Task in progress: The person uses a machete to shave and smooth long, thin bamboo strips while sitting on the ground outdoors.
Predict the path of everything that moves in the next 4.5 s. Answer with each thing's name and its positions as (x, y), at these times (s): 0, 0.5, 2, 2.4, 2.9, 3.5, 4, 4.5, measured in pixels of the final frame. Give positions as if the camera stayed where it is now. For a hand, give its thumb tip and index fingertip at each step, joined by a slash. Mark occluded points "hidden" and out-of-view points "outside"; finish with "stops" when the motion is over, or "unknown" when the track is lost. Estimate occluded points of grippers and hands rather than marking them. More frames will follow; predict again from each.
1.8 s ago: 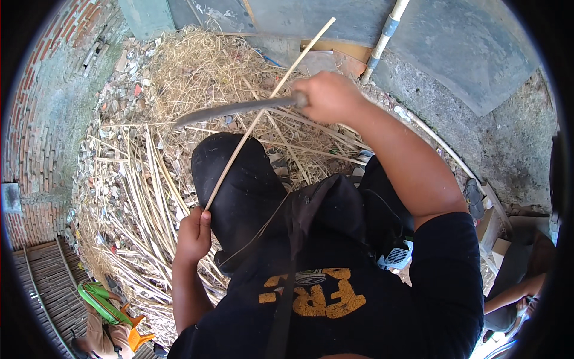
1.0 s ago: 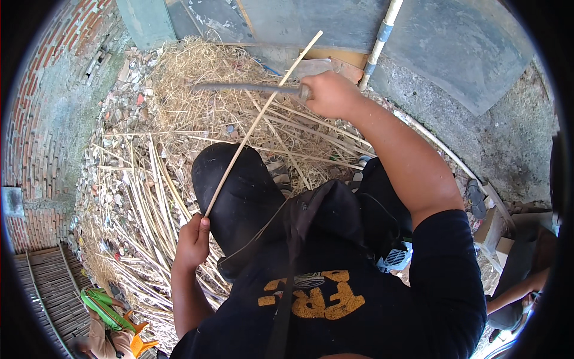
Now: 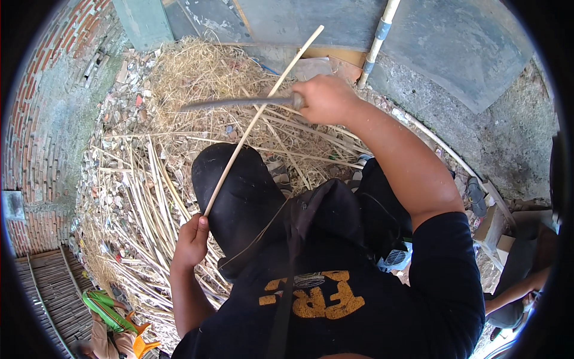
machete: (245, 101) (233, 125) (271, 82) (254, 102) (289, 63) (258, 75) (244, 105) (241, 124)
long thin bamboo strip: (256, 118) (250, 119) (266, 128) (266, 122) (266, 128) (260, 122) (257, 119) (257, 117)
right hand: (310, 108)/(303, 100) (299, 114)/(290, 104) (317, 100)/(308, 93) (318, 106)/(309, 97) (328, 89)/(327, 78) (313, 97)/(311, 89) (306, 108)/(300, 96) (306, 113)/(299, 105)

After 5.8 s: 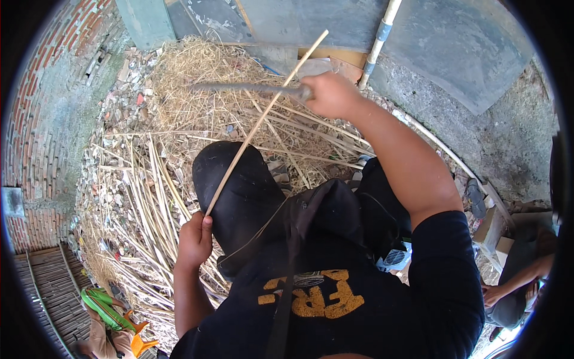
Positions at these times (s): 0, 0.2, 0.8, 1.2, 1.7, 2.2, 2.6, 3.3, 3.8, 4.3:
machete: (254, 87) (249, 108) (266, 69) (246, 110) (247, 121) (241, 115) (239, 116) (244, 104) (243, 120) (260, 81)
right hand: (313, 101)/(304, 91) (310, 104)/(304, 96) (314, 94)/(310, 83) (310, 112)/(299, 100) (311, 117)/(302, 109) (307, 111)/(300, 104) (305, 112)/(300, 102) (305, 114)/(299, 105) (307, 113)/(301, 107) (312, 102)/(307, 95)

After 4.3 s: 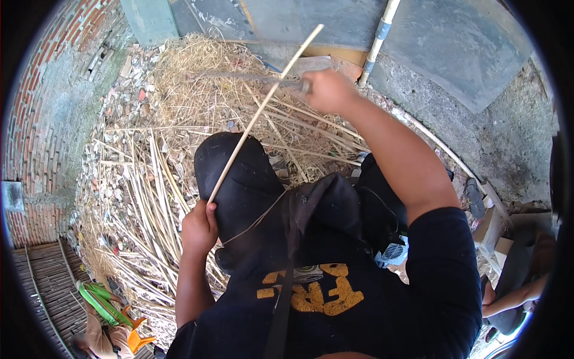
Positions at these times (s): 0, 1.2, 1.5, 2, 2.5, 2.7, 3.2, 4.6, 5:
machete: (256, 78) (241, 115) (273, 56) (274, 54) (271, 61) (260, 98) (281, 62) (296, 44) (288, 44)
long thin bamboo strip: (259, 110) (256, 116) (257, 113) (251, 108) (253, 112) (253, 128) (254, 125) (255, 125) (251, 112)
left hand: (211, 204)/(206, 215) (208, 207)/(204, 218) (208, 205)/(203, 217) (207, 206)/(204, 217) (204, 209)/(201, 221) (202, 220)/(198, 230) (203, 218)/(199, 228) (201, 214)/(198, 225) (202, 212)/(201, 223)
right hand: (307, 98)/(302, 91) (306, 104)/(297, 98) (323, 79)/(318, 73) (322, 81)/(314, 72) (325, 82)/(318, 71) (323, 94)/(316, 85) (324, 87)/(317, 79) (333, 73)/(328, 68) (329, 78)/(326, 71)

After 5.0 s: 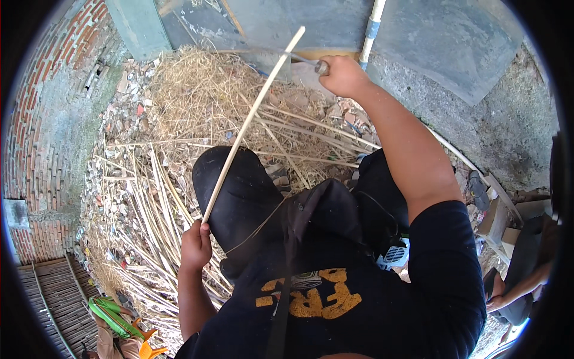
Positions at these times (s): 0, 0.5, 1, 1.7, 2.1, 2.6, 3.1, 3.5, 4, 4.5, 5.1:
machete: (280, 52) (254, 82) (257, 82) (239, 115) (276, 51) (283, 50) (281, 53) (265, 74) (268, 65) (277, 61) (243, 102)
right hand: (323, 83)/(320, 76) (313, 92)/(308, 85) (310, 91)/(306, 85) (302, 104)/(292, 101) (321, 77)/(312, 68) (330, 72)/(322, 64) (327, 78)/(323, 68) (314, 91)/(309, 85) (320, 83)/(314, 77) (322, 80)/(315, 74) (301, 103)/(294, 98)

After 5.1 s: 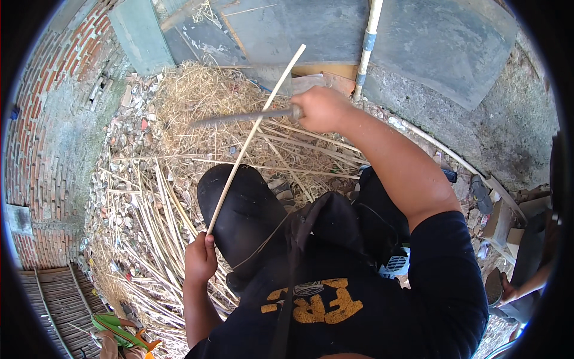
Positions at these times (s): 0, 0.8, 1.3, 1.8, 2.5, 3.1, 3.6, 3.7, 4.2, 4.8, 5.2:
machete: (250, 116) (284, 82) (275, 81) (256, 104) (271, 93) (283, 84) (258, 107) (255, 122) (285, 74) (286, 70) (254, 106)
long thin bamboo strip: (249, 137) (252, 150) (252, 150) (253, 149) (257, 145) (261, 153) (259, 149) (260, 147) (260, 144) (257, 147) (257, 136)
right hand: (307, 117)/(300, 112) (328, 104)/(324, 98) (324, 103)/(320, 96) (312, 116)/(308, 107) (315, 111)/(312, 107) (330, 99)/(325, 93) (318, 114)/(312, 105) (314, 117)/(308, 107) (327, 100)/(321, 93) (329, 93)/(323, 84) (318, 108)/(308, 100)

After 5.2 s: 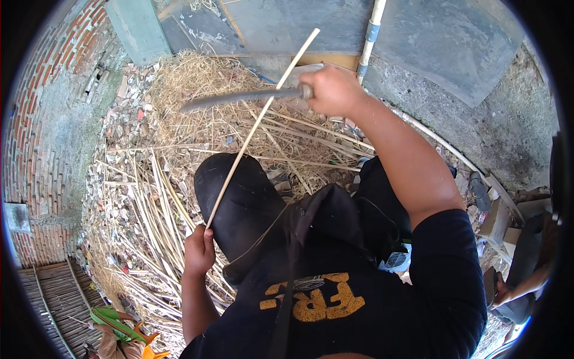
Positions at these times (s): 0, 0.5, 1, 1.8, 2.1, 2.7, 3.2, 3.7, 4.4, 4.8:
machete: (251, 95) (236, 140) (245, 116) (241, 131) (242, 106) (243, 125) (268, 64) (256, 103) (276, 68) (286, 53)
long thin bamboo strip: (255, 127) (252, 126) (257, 134) (258, 131) (256, 129) (261, 128) (258, 122) (253, 135) (256, 140) (257, 138)
left hand: (210, 227)/(208, 237) (211, 227)/(210, 241) (214, 225)/(212, 237) (215, 224)/(212, 235) (215, 224)/(211, 234) (216, 223)/(212, 232) (213, 225)/(211, 236) (212, 238)/(212, 249) (214, 235)/(212, 246) (214, 234)/(212, 244)
right hand: (318, 98)/(308, 90) (298, 125)/(291, 121) (302, 123)/(297, 122) (300, 118)/(293, 112) (302, 115)/(293, 105) (303, 113)/(298, 105) (322, 86)/(317, 74) (318, 102)/(309, 93) (328, 87)/(321, 76) (334, 80)/(329, 70)

